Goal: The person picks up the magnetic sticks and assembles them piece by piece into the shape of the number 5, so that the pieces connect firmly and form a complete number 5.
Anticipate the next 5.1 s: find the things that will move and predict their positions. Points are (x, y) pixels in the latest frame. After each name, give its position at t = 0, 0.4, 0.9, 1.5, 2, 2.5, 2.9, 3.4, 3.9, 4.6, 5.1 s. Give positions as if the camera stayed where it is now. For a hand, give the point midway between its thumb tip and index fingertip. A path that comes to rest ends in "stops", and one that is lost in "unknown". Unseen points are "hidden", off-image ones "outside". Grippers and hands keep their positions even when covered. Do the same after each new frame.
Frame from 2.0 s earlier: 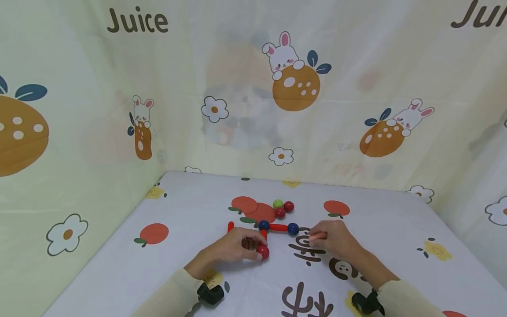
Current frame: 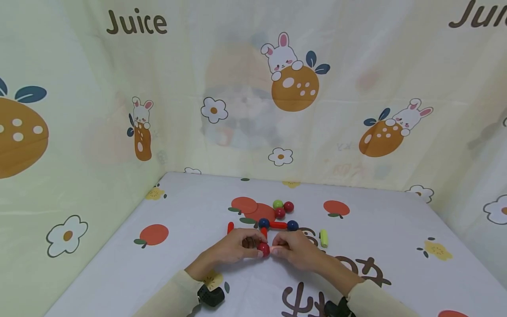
red magnetic ball: (280, 213) (280, 213) (280, 213) (280, 213) (279, 213) hidden hidden hidden hidden (284, 213) (291, 225)
right hand: (279, 247) (278, 247) (287, 234) (290, 219) (284, 213) (281, 212) (283, 213) (283, 214) (284, 211) (288, 211) (294, 224)

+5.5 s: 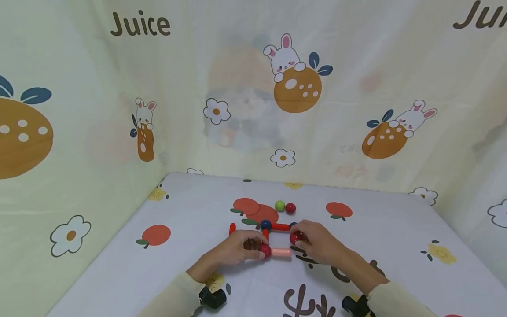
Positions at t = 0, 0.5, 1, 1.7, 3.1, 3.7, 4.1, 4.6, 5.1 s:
red magnetic ball: (295, 238) (297, 248) (297, 251) (297, 253) (296, 247) stops
right hand: (299, 236) (300, 244) (300, 248) (300, 251) (305, 237) (327, 228) (331, 232) (330, 237) (326, 238)

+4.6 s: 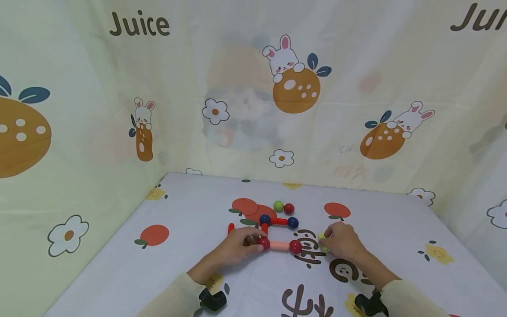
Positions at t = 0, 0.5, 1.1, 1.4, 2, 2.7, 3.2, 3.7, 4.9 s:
light green magnetic stick: (322, 242) (320, 243) (308, 252) (303, 258) (298, 262) stops
right hand: (329, 237) (325, 238) (313, 245) (308, 251) (304, 255) (307, 245) (309, 227) (304, 213) (300, 212)

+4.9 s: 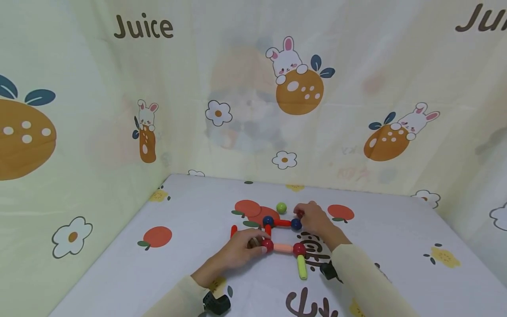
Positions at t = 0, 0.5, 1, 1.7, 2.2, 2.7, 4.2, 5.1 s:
red magnetic ball: (300, 213) (308, 217) (311, 220) (306, 234) (303, 255) (302, 270) (305, 280) (304, 281)
left hand: (276, 242) (276, 241) (276, 240) (276, 240) (276, 240) (276, 240) (277, 240) (254, 219)
right hand: (304, 214) (312, 221) (312, 218) (308, 232) (304, 253) (304, 268) (306, 275) (307, 263)

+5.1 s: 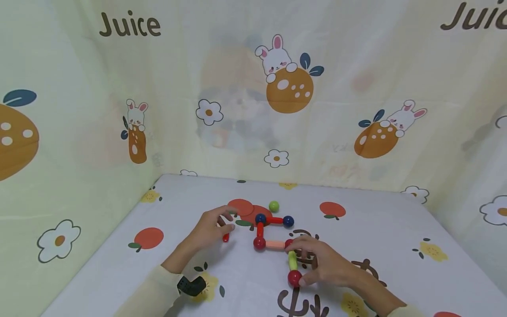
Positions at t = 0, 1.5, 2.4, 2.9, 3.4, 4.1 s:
red magnetic stick: (226, 234) (233, 232) (256, 249) (271, 269) (278, 273) (276, 275)
left hand: (246, 218) (242, 234) (267, 250) (281, 269) (289, 272) (285, 259)

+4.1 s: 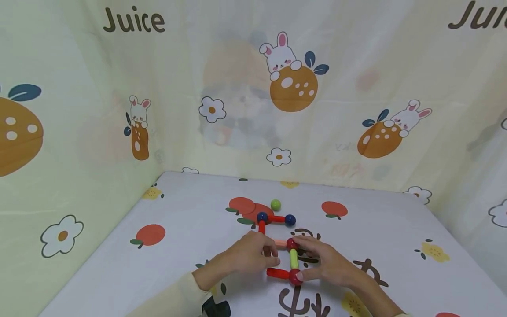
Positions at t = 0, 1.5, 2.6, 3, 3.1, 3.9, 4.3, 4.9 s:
green magnetic ball: (276, 205) (276, 205) (263, 196) (264, 203) (265, 209) (259, 247) (258, 263) (260, 272)
left hand: (287, 258) (285, 198) (277, 196) (279, 205) (279, 210) (274, 249) (273, 263) (275, 272)

